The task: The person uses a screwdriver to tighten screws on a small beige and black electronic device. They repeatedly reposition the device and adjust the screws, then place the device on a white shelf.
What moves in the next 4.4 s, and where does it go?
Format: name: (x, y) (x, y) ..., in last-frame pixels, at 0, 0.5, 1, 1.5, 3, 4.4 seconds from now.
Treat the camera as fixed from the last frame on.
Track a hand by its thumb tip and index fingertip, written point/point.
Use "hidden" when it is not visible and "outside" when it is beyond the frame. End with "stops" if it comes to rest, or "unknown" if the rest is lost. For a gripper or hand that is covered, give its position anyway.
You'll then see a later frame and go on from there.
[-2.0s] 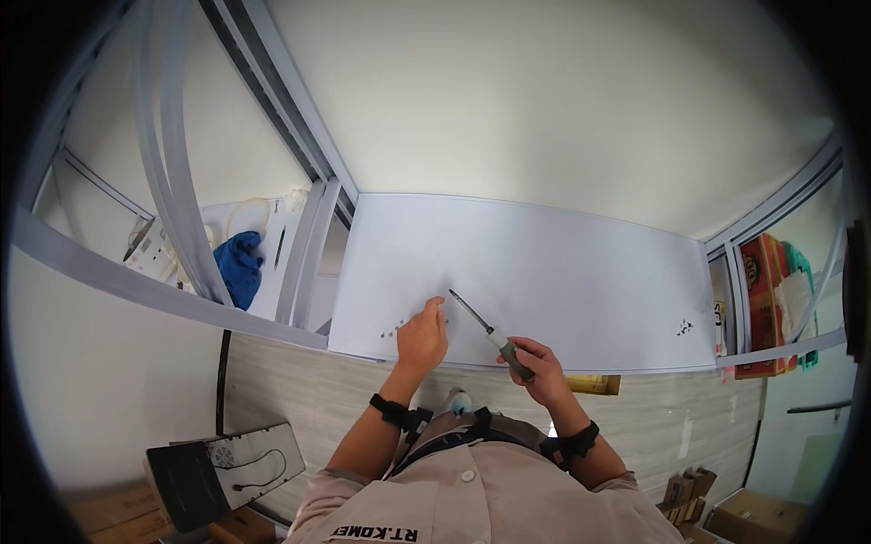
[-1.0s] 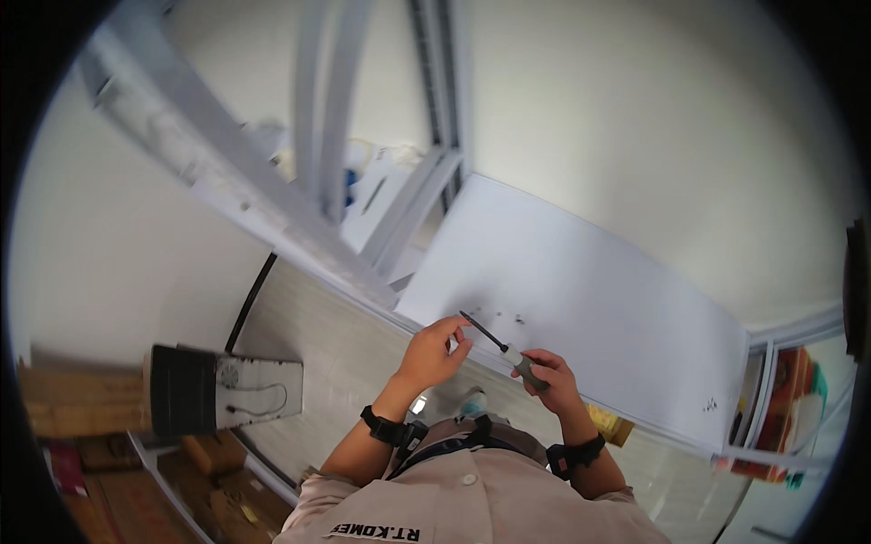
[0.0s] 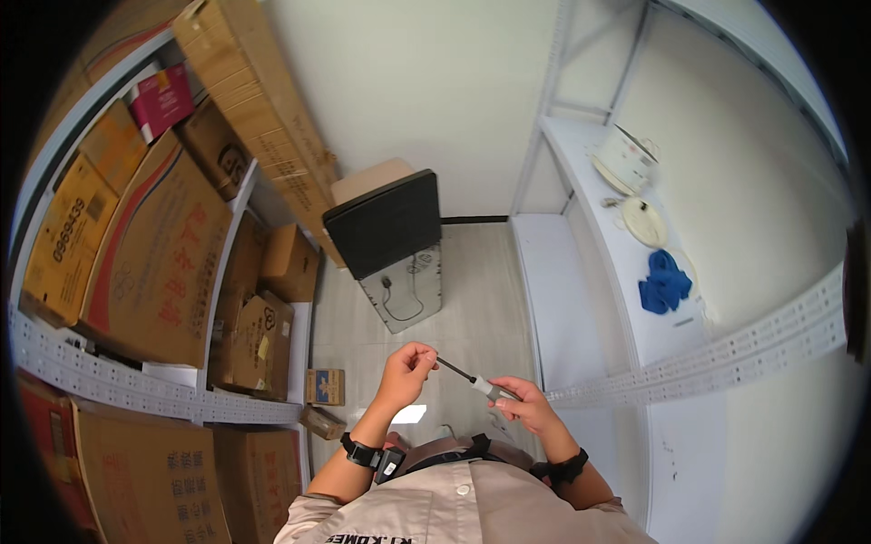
grey-handled screwdriver: (479, 384) (457, 267) (458, 191) (452, 189) (523, 309) (646, 527)
black rectangular cover panel: (385, 226) (385, 226) (388, 226) (391, 228) (425, 296) (659, 478)
left hand: (433, 355)/(434, 355) (357, 295)/(344, 287) (359, 256)/(329, 248) (356, 256)/(333, 256) (356, 291)/(364, 280) (649, 440)/(658, 424)
right hand: (498, 400)/(490, 387) (457, 294)/(455, 285) (448, 205)/(450, 198) (441, 204)/(443, 200) (501, 327)/(512, 315) (630, 537)/(642, 532)

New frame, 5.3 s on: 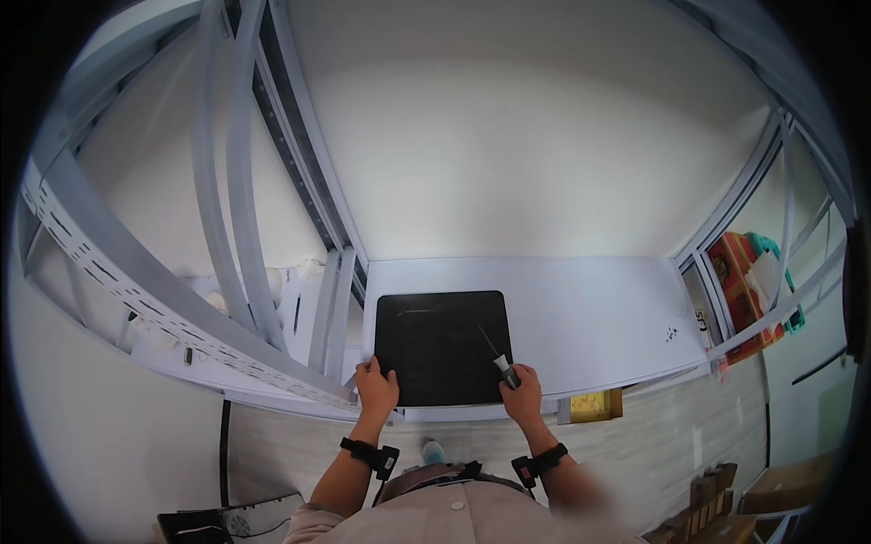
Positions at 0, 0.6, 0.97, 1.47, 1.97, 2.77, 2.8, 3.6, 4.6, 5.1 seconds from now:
grey-handled screwdriver: (501, 362) (518, 376) (479, 422) (364, 490) outside outside outside (255, 510) stops
black rectangular cover panel: (442, 348) (442, 348) (435, 372) stops
left hand: (390, 373)/(373, 357) (392, 399)/(383, 385) (381, 456)/(374, 449) (321, 528)/(316, 522) outside outside outside (239, 511)/(242, 509) stops
right hand: (504, 382)/(513, 366) (515, 398)/(523, 382) (482, 444)/(480, 426) (383, 505)/(372, 492) outside/(272, 543) outside outside (264, 512)/(266, 506) stops

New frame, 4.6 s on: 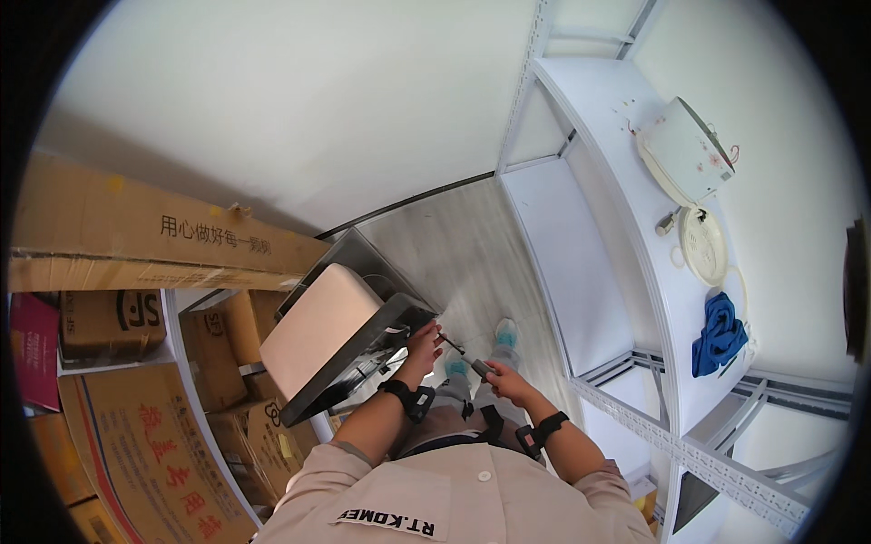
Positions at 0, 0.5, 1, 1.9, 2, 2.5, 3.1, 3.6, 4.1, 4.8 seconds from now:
left hand: (435, 328)/(436, 321) (437, 326)/(437, 320) (436, 326)/(436, 321) (438, 324)/(435, 320) (437, 324)/(435, 321) (437, 324)/(434, 321) (438, 324)/(434, 322) (460, 339)/(457, 341) (470, 352)/(464, 359) (475, 352)/(458, 348)
right hand: (487, 376)/(482, 364) (486, 371)/(482, 361) (486, 367)/(478, 367) (487, 363)/(481, 373) (487, 362)/(479, 373) (485, 362)/(478, 358) (478, 373)/(478, 357) (475, 376)/(485, 359) stops

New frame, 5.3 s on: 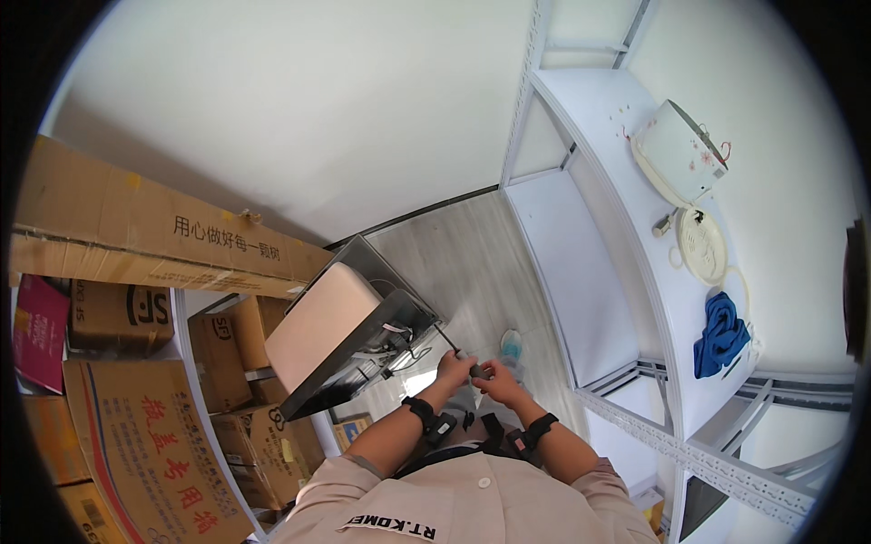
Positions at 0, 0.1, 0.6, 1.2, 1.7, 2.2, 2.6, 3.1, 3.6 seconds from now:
grey-handled screwdriver: (463, 356) (462, 356) (462, 354) (463, 352) (464, 353) (462, 353) (464, 356) (468, 363) (501, 375)
left hand: (475, 358)/(464, 355) (477, 360)/(463, 356) (471, 356)/(465, 347) (471, 354)/(463, 345) (477, 354)/(472, 354) (466, 356)/(455, 343) (428, 331)/(430, 327) (435, 327)/(438, 327) (474, 331)/(475, 333)
right hand: (473, 378)/(478, 370) (471, 378)/(480, 367) (477, 369)/(476, 370) (480, 363)/(475, 368) (466, 373)/(478, 358) (475, 368)/(469, 371) (479, 371)/(474, 368) (484, 377)/(479, 371) (508, 395)/(510, 394)

